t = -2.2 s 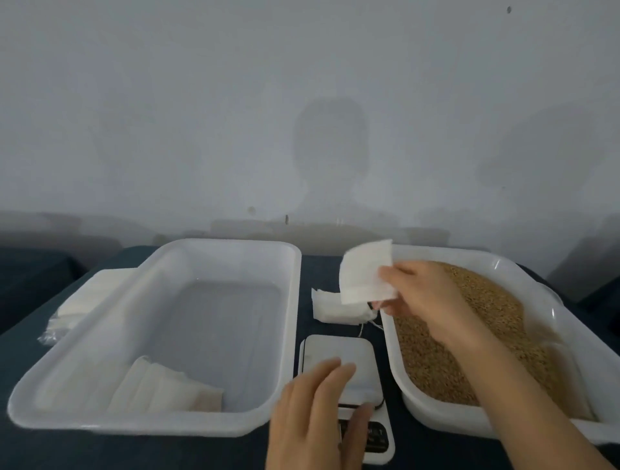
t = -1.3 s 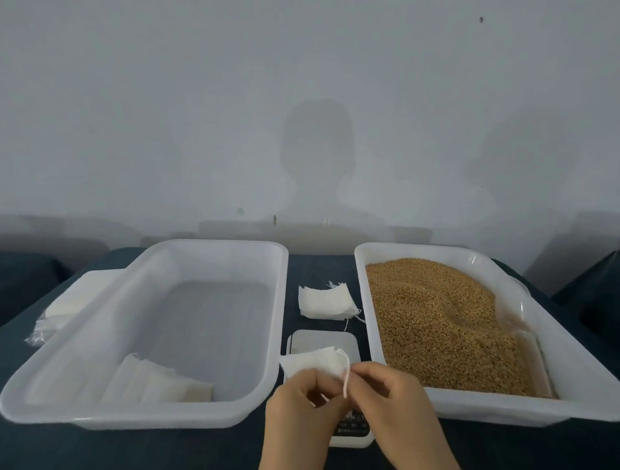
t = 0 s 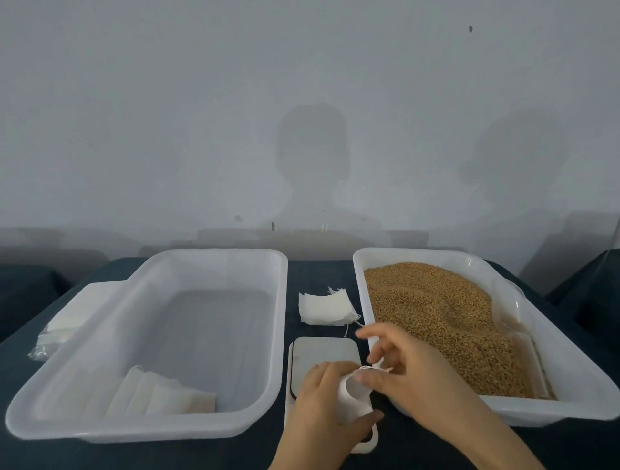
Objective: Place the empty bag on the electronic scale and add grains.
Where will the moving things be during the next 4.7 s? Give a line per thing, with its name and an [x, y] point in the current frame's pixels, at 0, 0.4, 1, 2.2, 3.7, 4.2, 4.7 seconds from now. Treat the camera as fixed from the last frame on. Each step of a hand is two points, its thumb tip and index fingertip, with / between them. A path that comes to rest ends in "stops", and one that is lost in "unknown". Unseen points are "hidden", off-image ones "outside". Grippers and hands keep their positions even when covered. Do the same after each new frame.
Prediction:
white drawstring filter bag: [353, 395] [340, 377] [328, 348] [328, 359] [326, 349] [335, 347] [337, 343]
clear plastic scoop: [527, 360] [527, 360] [527, 360] [522, 366] [473, 328] [414, 319] [393, 309]
left hand: [388, 412]/[367, 370] [380, 396]/[353, 359] [350, 339]/[339, 330] [360, 374]/[327, 327] [357, 356]/[331, 320] [357, 358]/[345, 318] [362, 344]/[346, 315]
right hand: [347, 371]/[347, 351] [340, 322]/[337, 314] [527, 366]/[548, 381] [531, 373]/[541, 366] [496, 338]/[486, 324] [441, 318]/[428, 311] [409, 296]/[405, 293]

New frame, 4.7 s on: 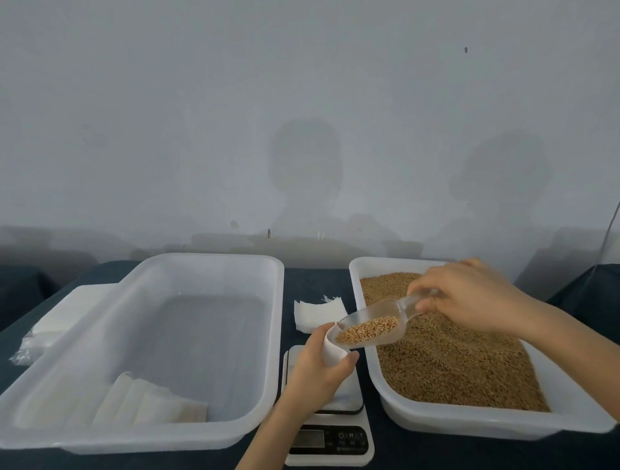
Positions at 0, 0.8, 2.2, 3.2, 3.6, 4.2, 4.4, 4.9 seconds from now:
white drawstring filter bag: [334, 351] [334, 347] [317, 343] outside outside outside outside outside
clear plastic scoop: [392, 317] [366, 307] [436, 356] stops
left hand: [360, 352]/[343, 323] [356, 346]/[339, 322] [334, 337]/[316, 318] outside unknown
right hand: [408, 305]/[403, 301] [377, 279]/[373, 275] outside/[340, 459] [354, 462]/[363, 410] outside/[353, 447] [350, 452]/[350, 407] [350, 452]/[351, 405] [354, 448]/[349, 408]

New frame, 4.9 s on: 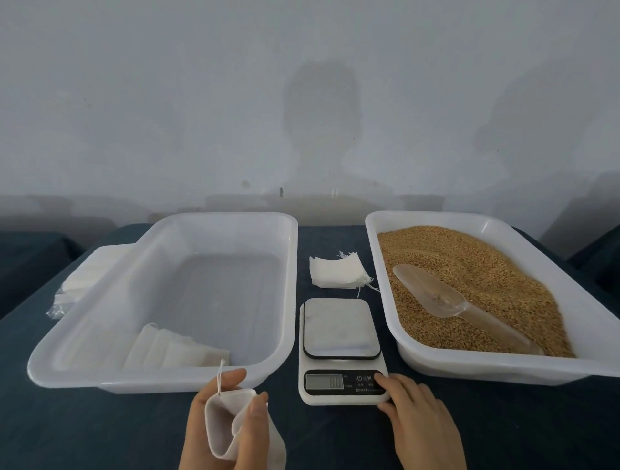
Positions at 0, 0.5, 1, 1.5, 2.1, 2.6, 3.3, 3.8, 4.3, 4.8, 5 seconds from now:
white drawstring filter bag: [238, 428] [247, 428] [268, 407] [350, 273] [343, 290] [339, 290] [339, 291] [345, 290] stops
clear plastic scoop: [458, 305] [458, 305] [458, 305] [458, 305] [458, 305] [458, 305] [456, 305] [489, 289] [499, 303] [485, 289] [492, 290]
left hand: [255, 396]/[249, 377] [267, 404]/[260, 382] [301, 374]/[291, 359] [366, 268]/[354, 254] [358, 300]/[342, 268] [359, 299]/[340, 270] [353, 303]/[336, 274] [359, 299]/[338, 270] [353, 301]/[338, 274] stops
right hand: [372, 391]/[366, 355] [375, 387]/[368, 351] [376, 394]/[378, 347] [445, 399]/[426, 358] [417, 281]/[403, 260] [335, 284]/[335, 281] [477, 333]/[482, 319] [528, 303]/[528, 289] [511, 299]/[515, 295] [509, 299]/[503, 288] [520, 299]/[514, 285]

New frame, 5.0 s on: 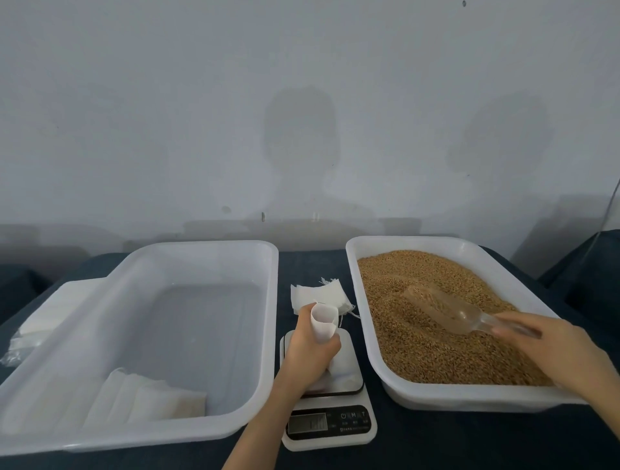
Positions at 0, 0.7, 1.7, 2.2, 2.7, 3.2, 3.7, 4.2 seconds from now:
clear plastic scoop: [469, 319] [406, 297] [369, 283] [364, 285] [365, 286] [368, 293] [441, 293] [453, 323]
left hand: [337, 336]/[324, 305] [337, 336]/[325, 306] [348, 328]/[334, 300] [349, 326]/[334, 300] [348, 325]/[333, 299] [347, 327]/[334, 300] [338, 319]/[334, 302] [313, 296]/[318, 289]
right hand: [495, 329]/[489, 313] [437, 302]/[424, 287] [393, 262]/[384, 250] [388, 261]/[380, 248] [392, 264]/[384, 251] [400, 278]/[390, 269] [461, 291]/[460, 284] [417, 319]/[418, 287]

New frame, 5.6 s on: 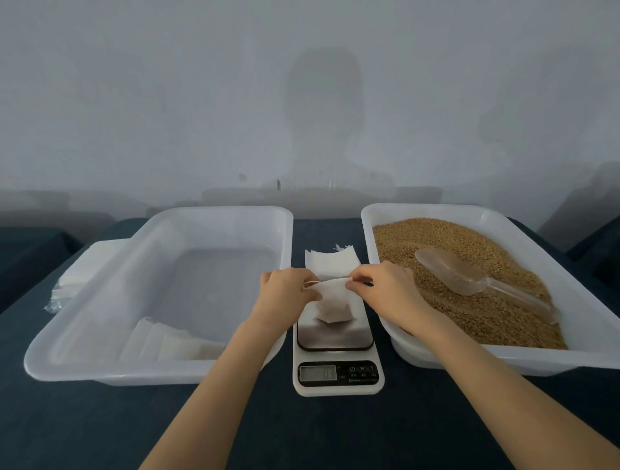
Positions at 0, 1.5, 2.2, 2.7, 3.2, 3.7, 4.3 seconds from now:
white drawstring filter bag: [333, 301] [410, 258] [476, 288] [477, 290] [485, 292] [476, 271] [334, 267]
left hand: [319, 285]/[319, 281] [389, 258]/[392, 259] [478, 298]/[491, 304] [479, 294]/[490, 304] [469, 294]/[481, 298] [453, 255]/[463, 255] [310, 250]/[314, 258]
right hand: [345, 276]/[345, 279] [430, 225]/[426, 230] [471, 276]/[469, 274] [469, 274]/[466, 275] [483, 274]/[483, 275] [494, 253]/[496, 254] [352, 249]/[350, 251]

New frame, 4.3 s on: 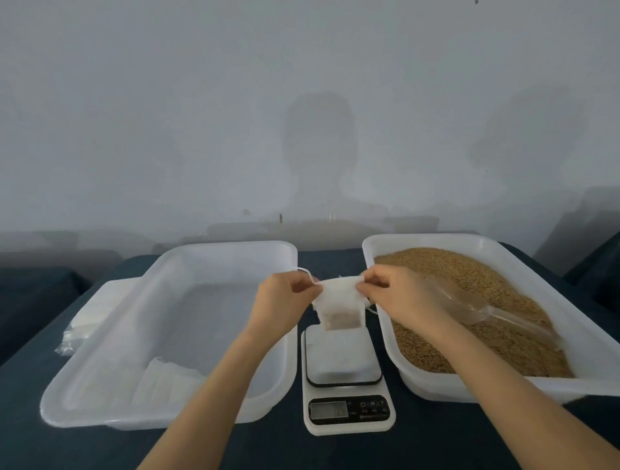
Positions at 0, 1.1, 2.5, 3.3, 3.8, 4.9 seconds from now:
white drawstring filter bag: [341, 302] [332, 329] [300, 331] [219, 383] [212, 370] [212, 370]
left hand: [317, 285]/[321, 293] [315, 308]/[309, 319] [323, 301]/[315, 303] [208, 380]/[208, 350] [320, 278]/[321, 277] [325, 299]/[333, 280]
right hand: [356, 283]/[355, 285] [352, 314]/[352, 309] [342, 294]/[335, 294] [399, 301]/[387, 297] [416, 314]/[406, 308] [374, 292]/[352, 292]

